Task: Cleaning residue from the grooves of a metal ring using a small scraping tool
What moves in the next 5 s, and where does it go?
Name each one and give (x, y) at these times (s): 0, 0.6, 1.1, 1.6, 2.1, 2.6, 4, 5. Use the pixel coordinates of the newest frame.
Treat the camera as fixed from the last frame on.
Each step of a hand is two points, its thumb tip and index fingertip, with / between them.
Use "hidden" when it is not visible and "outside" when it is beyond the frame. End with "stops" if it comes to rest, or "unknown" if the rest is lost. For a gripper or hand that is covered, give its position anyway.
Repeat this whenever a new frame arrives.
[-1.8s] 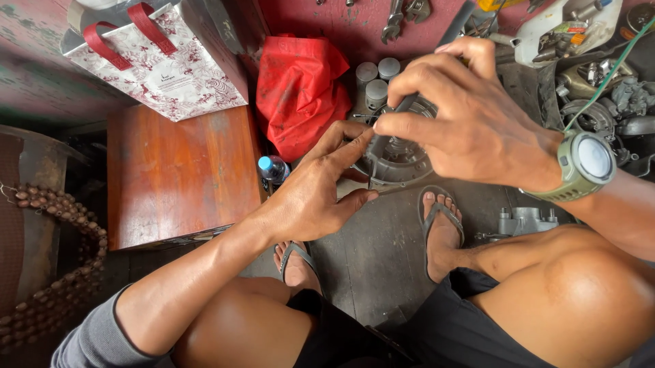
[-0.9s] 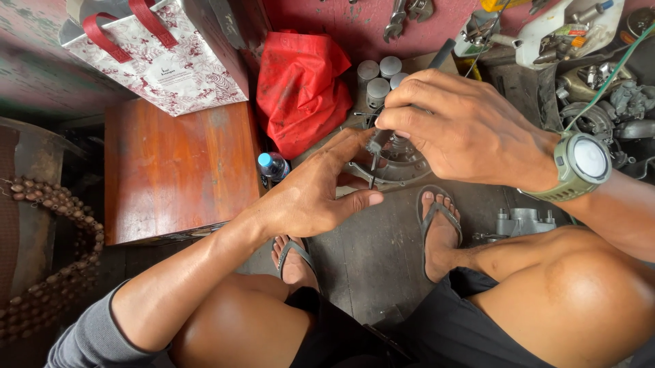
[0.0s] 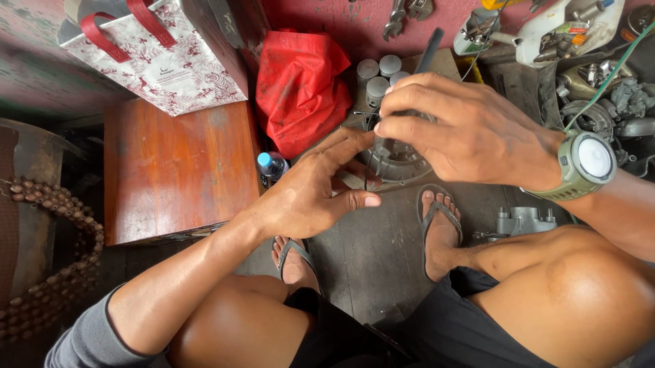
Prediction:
flat dark metal scraping tool: (408, 94) (408, 97) (407, 104) (408, 102) (407, 98) (402, 110) (411, 98) (408, 104)
right hand: (402, 123)/(385, 124) (403, 124)/(385, 130) (400, 144)/(374, 151) (405, 135)/(380, 140) (403, 129)/(380, 133) (401, 148)/(376, 152) (403, 132)/(380, 126) (395, 140)/(378, 137)

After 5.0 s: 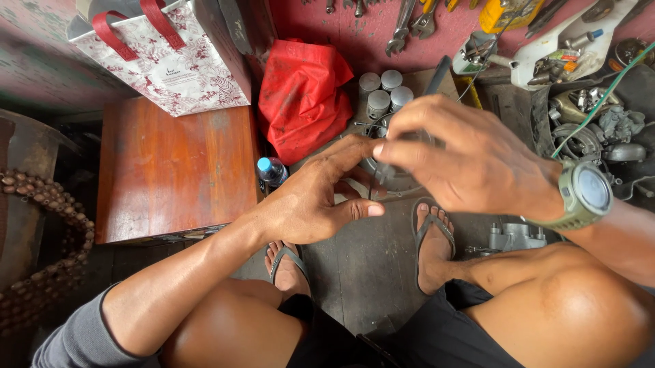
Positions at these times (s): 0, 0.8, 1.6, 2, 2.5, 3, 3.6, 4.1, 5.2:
left hand: (382, 208)/(394, 150) (384, 207)/(396, 148) (382, 209)/(393, 145) (384, 207)/(395, 141) (383, 209)/(395, 147) (384, 211)/(397, 144) (385, 210)/(395, 140) (384, 209)/(387, 130) (383, 208)/(384, 123)
right hand: (399, 151)/(383, 147) (396, 152)/(383, 149) (399, 161)/(375, 163) (393, 171)/(375, 169) (402, 149)/(381, 148) (403, 150)/(382, 149) (392, 158)/(379, 153) (402, 155)/(377, 160) (398, 147)/(379, 143)

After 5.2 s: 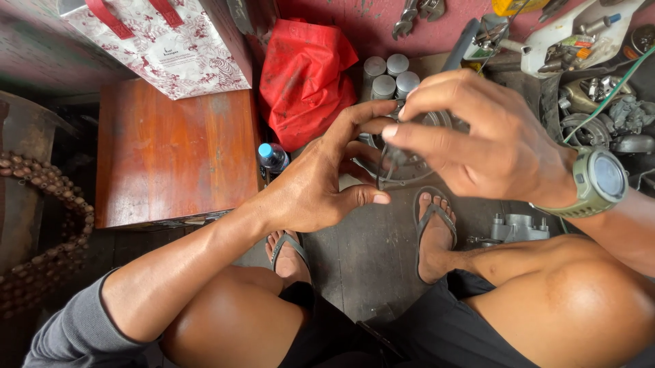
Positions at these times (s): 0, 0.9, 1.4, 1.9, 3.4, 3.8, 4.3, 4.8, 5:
flat dark metal scraping tool: (432, 92) (426, 98) (434, 109) (446, 104) (451, 113) (451, 112) (442, 114) stops
thin metal piston ring: (384, 158) (380, 163) (343, 151) (355, 158) (366, 191) (355, 186) stops
left hand: (389, 196)/(392, 107) (387, 202)/(391, 108) (353, 185)/(353, 124) (360, 180)/(361, 142) (360, 208)/(373, 178) (343, 202)/(356, 185) (348, 204)/(351, 181) (328, 156)/(330, 145) (331, 160)/(322, 144)
right hand: (407, 132)/(388, 128) (396, 138)/(386, 130) (417, 121)/(395, 114) (427, 115)/(406, 107) (426, 132)/(406, 127) (426, 133)/(404, 128) (419, 134)/(397, 129) (423, 126)/(403, 123) (422, 124)/(402, 122)

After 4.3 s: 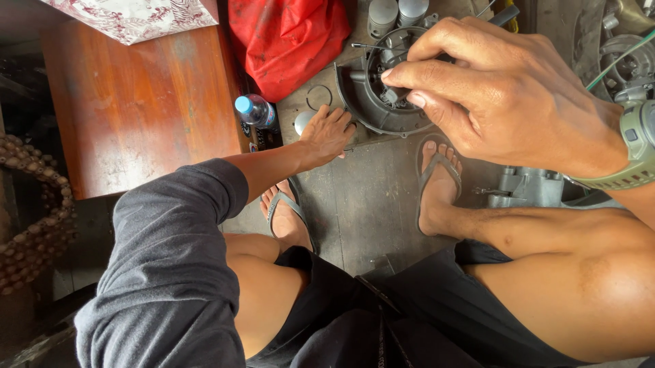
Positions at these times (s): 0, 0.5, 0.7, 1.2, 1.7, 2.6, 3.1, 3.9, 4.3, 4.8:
flat dark metal scraping tool: (454, 52) (462, 47) (458, 46) (454, 38) (455, 37) (464, 20) (445, 49) (431, 48) (429, 50) (445, 46)
left hand: (344, 154)/(346, 129) (319, 102)/(320, 88) (322, 105)/(312, 86) (327, 111)/(318, 92) (322, 110)/(324, 80) (341, 113)/(376, 73) (368, 155)/(380, 83) (371, 165)/(365, 88) (371, 170)/(366, 100) (358, 134)/(365, 73)
right hand: (421, 81)/(392, 75) (427, 69)/(400, 68) (426, 67)/(398, 66) (424, 65)/(394, 59) (425, 62)/(396, 56) (427, 56)/(399, 43) (409, 86)/(384, 77) (403, 88)/(384, 78) (398, 97)/(380, 89) (409, 89)/(399, 82)

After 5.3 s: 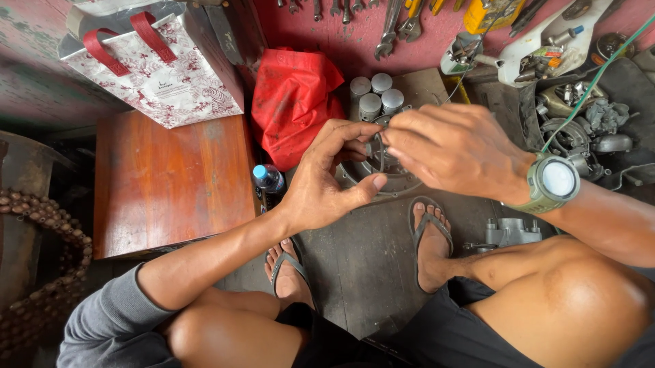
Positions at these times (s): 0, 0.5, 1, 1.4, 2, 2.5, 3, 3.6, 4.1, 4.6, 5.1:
left hand: (383, 177)/(379, 130) (377, 167)/(377, 130) (379, 168)/(380, 129) (379, 173)/(380, 132) (378, 168)/(373, 132) (375, 164)/(372, 135) (374, 158)/(375, 145) (368, 149)/(373, 143) (362, 139)/(378, 142) (366, 136)/(379, 146) (373, 143)/(384, 144)
right hand: (388, 147)/(391, 137) (392, 153)/(388, 147) (389, 155)/(384, 139) (389, 164)/(384, 148) (391, 150)/(389, 139) (390, 144)/(393, 138) (390, 144)/(394, 140) (397, 140)/(397, 144) (397, 136)/(407, 144) (395, 141)/(376, 126) (396, 135)/(379, 127)

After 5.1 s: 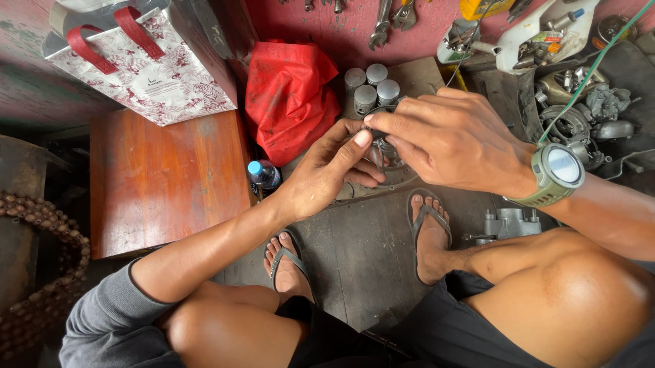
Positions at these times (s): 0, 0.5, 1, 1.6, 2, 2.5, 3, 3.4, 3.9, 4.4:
flat dark metal scraping tool: (405, 125) (417, 128) (425, 131) (425, 131) (426, 132) (426, 134) (427, 139) (430, 137) stops
thin metal piston ring: (377, 150) (389, 143) (397, 144) (398, 144) (399, 143) (398, 142) (398, 143) (402, 144) stops
left hand: (365, 136)/(377, 138) (396, 182)/(382, 120) (400, 182)/(386, 121) (399, 182)/(384, 123) (401, 182)/(389, 120) (400, 183)/(389, 124) (401, 185)/(390, 121) (403, 185)/(393, 124) stops
right hand: (388, 128)/(370, 120) (405, 129)/(387, 112) (412, 134)/(391, 114) (413, 135)/(393, 113) (413, 141)/(395, 109) (413, 141)/(406, 114) (406, 147)/(409, 128) (412, 141)/(413, 123) stops

